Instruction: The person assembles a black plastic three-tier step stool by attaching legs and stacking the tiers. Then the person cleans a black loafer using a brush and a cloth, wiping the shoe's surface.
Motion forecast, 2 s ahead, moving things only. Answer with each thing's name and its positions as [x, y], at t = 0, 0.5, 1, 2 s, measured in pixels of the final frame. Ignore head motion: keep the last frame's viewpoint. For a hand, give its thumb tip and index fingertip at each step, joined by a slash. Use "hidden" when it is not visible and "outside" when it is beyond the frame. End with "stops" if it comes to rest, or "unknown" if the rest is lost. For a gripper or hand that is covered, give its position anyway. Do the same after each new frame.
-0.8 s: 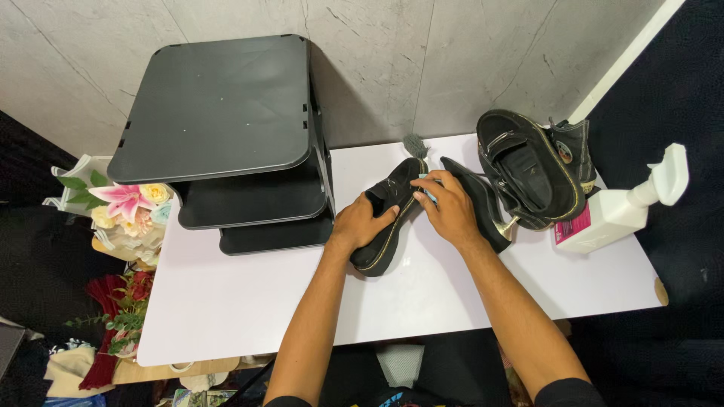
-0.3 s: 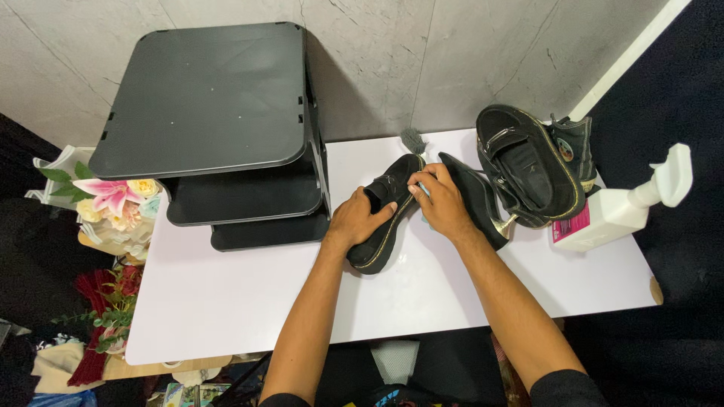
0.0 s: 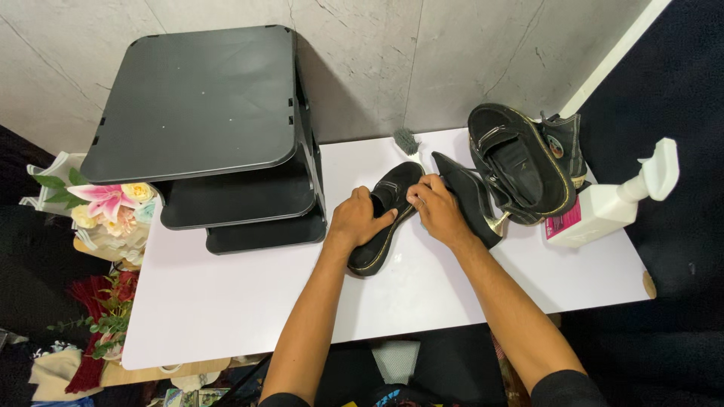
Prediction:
light blue cloth: [417, 182] [413, 174] [410, 176] [411, 209]
right hand: [409, 197]/[411, 193] [407, 189]/[406, 175] [401, 199]/[401, 183] [428, 196]/[417, 181]

